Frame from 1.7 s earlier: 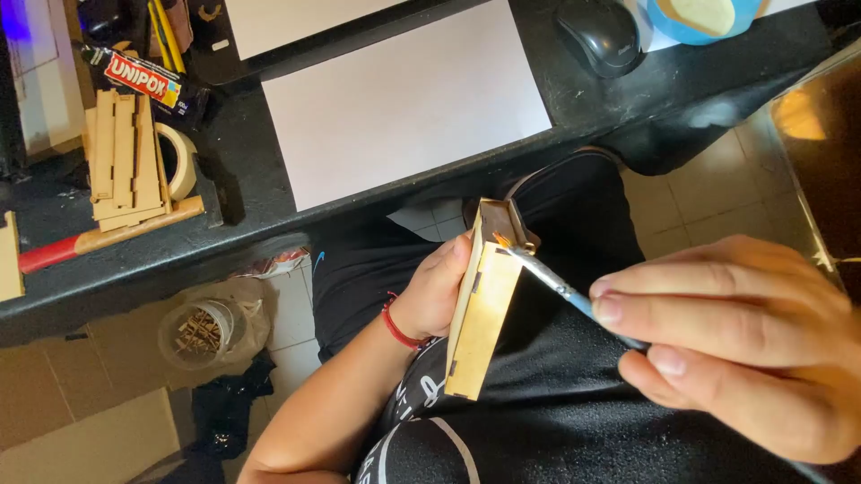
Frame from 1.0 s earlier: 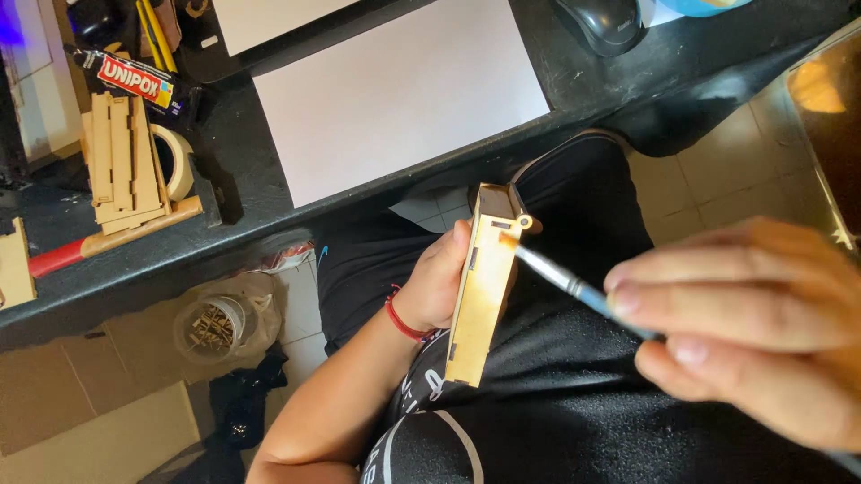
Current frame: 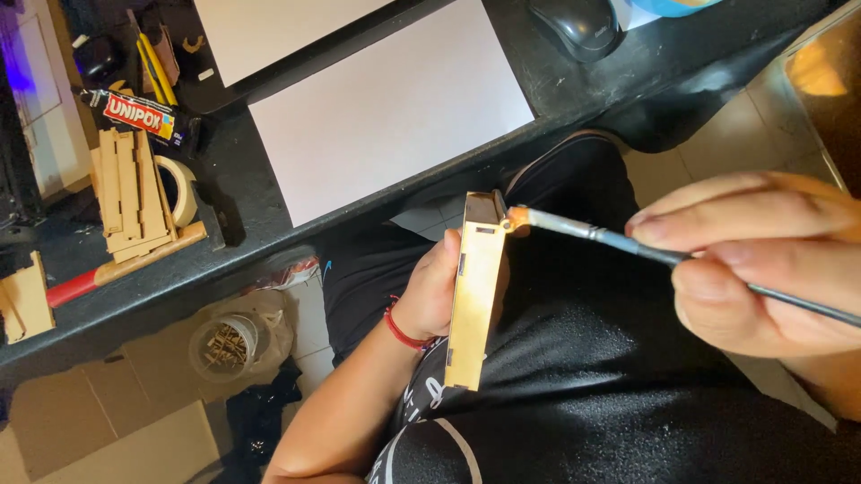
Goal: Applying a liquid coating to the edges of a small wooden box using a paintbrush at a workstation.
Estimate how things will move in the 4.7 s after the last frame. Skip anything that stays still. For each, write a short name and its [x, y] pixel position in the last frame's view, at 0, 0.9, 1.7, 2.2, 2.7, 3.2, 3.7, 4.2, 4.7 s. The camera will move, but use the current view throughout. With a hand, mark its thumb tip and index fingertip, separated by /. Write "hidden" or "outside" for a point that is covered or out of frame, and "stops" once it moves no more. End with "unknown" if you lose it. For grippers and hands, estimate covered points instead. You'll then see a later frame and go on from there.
left hand: [452, 233]/[495, 278] [450, 232]/[524, 234] [461, 236]/[522, 242] [454, 221]/[531, 224] [450, 213]/[529, 217] [455, 214]/[527, 219] [451, 209]/[520, 208] [455, 229]/[507, 249] [444, 254]/[496, 222]
right hand: [694, 270]/[731, 248] [629, 378]/[690, 363] [616, 349]/[669, 347] [632, 358]/[636, 323] [590, 437]/[612, 412] [556, 448]/[583, 418] [538, 439]/[573, 413] [680, 273]/[657, 244] [761, 251]/[716, 225]

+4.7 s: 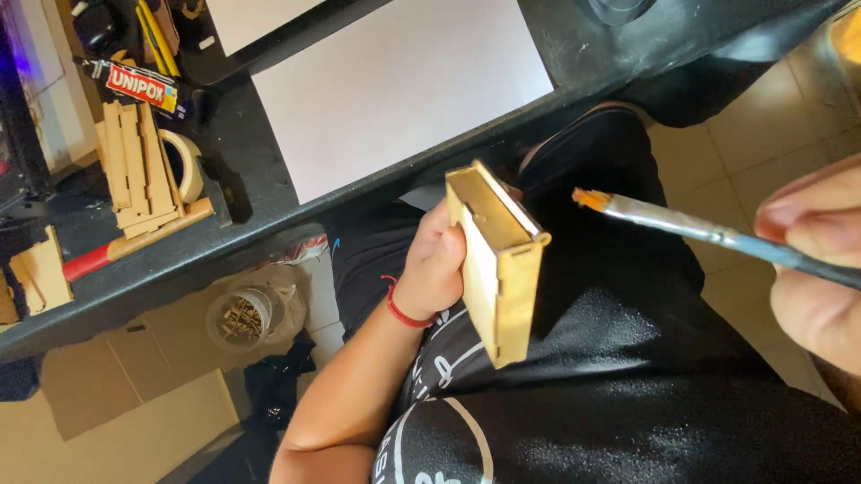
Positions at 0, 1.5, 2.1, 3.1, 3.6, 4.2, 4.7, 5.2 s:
left hand: [457, 238]/[512, 203] [456, 275]/[426, 244] [339, 188]/[378, 166] [364, 213]/[407, 160] [385, 214]/[426, 165] [387, 211]/[427, 160] [395, 209]/[440, 156] [401, 228]/[409, 149]
right hand: [805, 240]/[755, 210] [728, 314]/[784, 310] [801, 271]/[785, 273] [590, 391]/[579, 321] [611, 342]/[604, 285] [595, 349]/[604, 310] [589, 388]/[586, 331] outside/[853, 105]

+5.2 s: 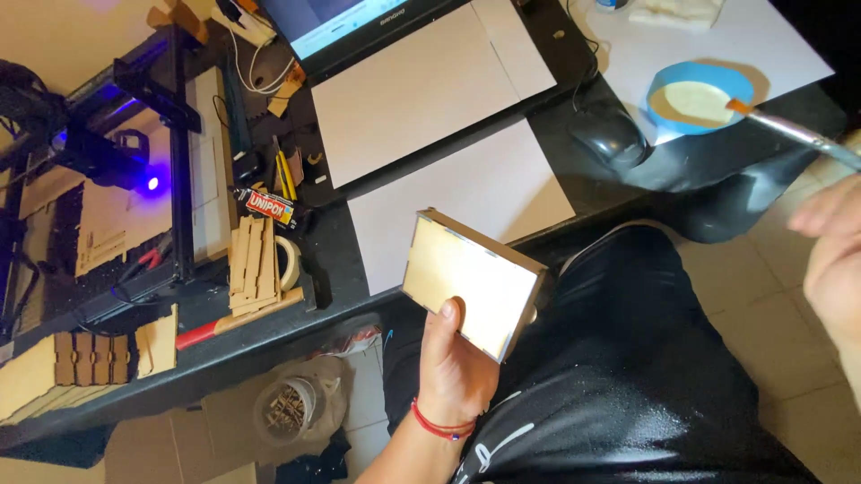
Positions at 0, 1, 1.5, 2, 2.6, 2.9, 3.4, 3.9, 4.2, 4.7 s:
left hand: [451, 306]/[458, 250] [432, 345]/[442, 297] [425, 363]/[416, 326] [485, 361]/[469, 319] [501, 367]/[470, 309] [500, 363]/[477, 315] [501, 367]/[479, 314] [512, 350]/[499, 310] stops
right hand: outside/[825, 225] [766, 76]/[749, 76] [776, 54]/[765, 61] outside/[859, 29] [734, 61]/[729, 65] [756, 52]/[748, 61] [804, 37]/[796, 47] outside/[843, 56] [731, 67]/[738, 71] outside/[829, 29]

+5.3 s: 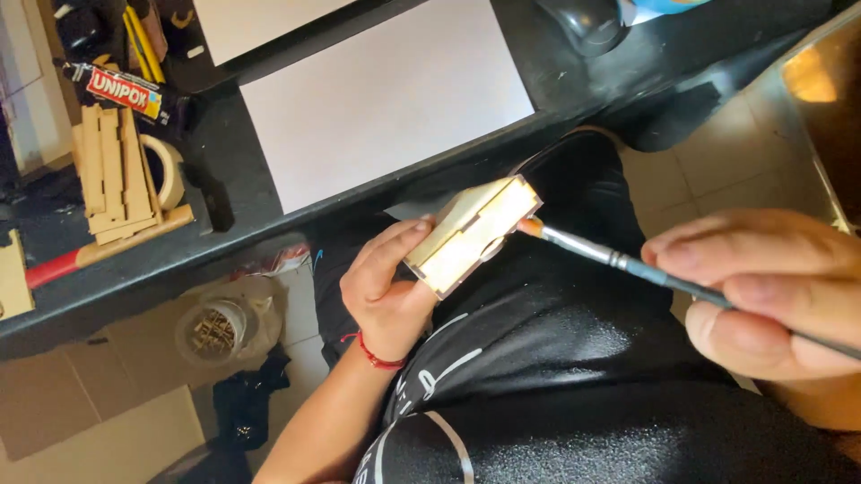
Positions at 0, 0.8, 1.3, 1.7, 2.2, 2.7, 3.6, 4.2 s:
left hand: [454, 258]/[425, 231] [431, 270]/[405, 240] [429, 273]/[403, 245] [434, 275]/[405, 245] [434, 275]/[405, 248] [435, 275]/[405, 244] [423, 267]/[398, 241] [420, 269]/[396, 239]
right hand: [700, 276]/[727, 265] [654, 326]/[656, 287] [722, 236]/[691, 230] [756, 245]/[713, 236] [689, 311]/[712, 279] [659, 339]/[671, 305] [624, 346]/[617, 309] [702, 317]/[675, 286]

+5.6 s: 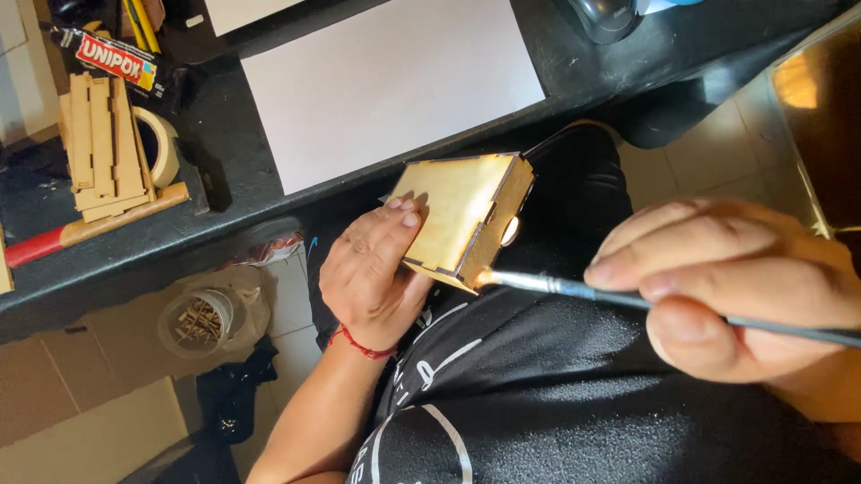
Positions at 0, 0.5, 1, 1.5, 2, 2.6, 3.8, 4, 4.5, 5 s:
left hand: [437, 250]/[414, 219] [443, 261]/[420, 228] [441, 261]/[418, 230] [446, 263]/[425, 229] [444, 275]/[436, 238] [477, 264]/[468, 278] [411, 196]/[448, 171] [402, 201]/[448, 175] [406, 205]/[460, 172] [391, 214]/[439, 182]
right hand: [675, 302]/[666, 272] [690, 207]/[690, 200] [688, 260]/[688, 247] [705, 341]/[697, 315] [846, 293]/[781, 255] [709, 196]/[648, 202] [645, 221]/[591, 235] [655, 156]/[603, 181] [723, 293]/[664, 252] outside

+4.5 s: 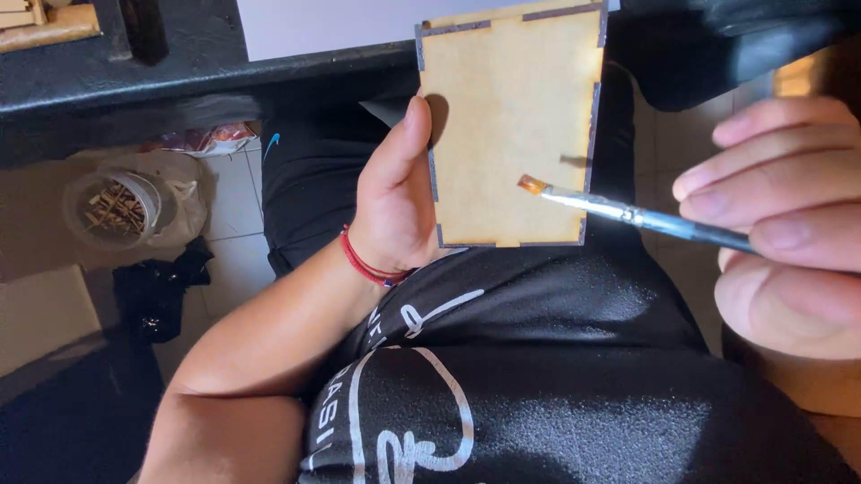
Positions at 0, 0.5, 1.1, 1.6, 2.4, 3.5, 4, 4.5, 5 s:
left hand: [419, 108]/[492, 77] [400, 116]/[466, 85] [426, 94]/[460, 78] [434, 97]/[475, 74] [451, 112]/[485, 70] [464, 125]/[499, 72] [475, 133]/[514, 74] [473, 134]/[514, 74] [465, 128]/[500, 69]
right hand: [851, 298]/[760, 230] outside outside outside [725, 92]/[717, 67] [712, 148]/[707, 142] [732, 130]/[730, 112] [702, 159]/[713, 132] [685, 192]/[699, 180]

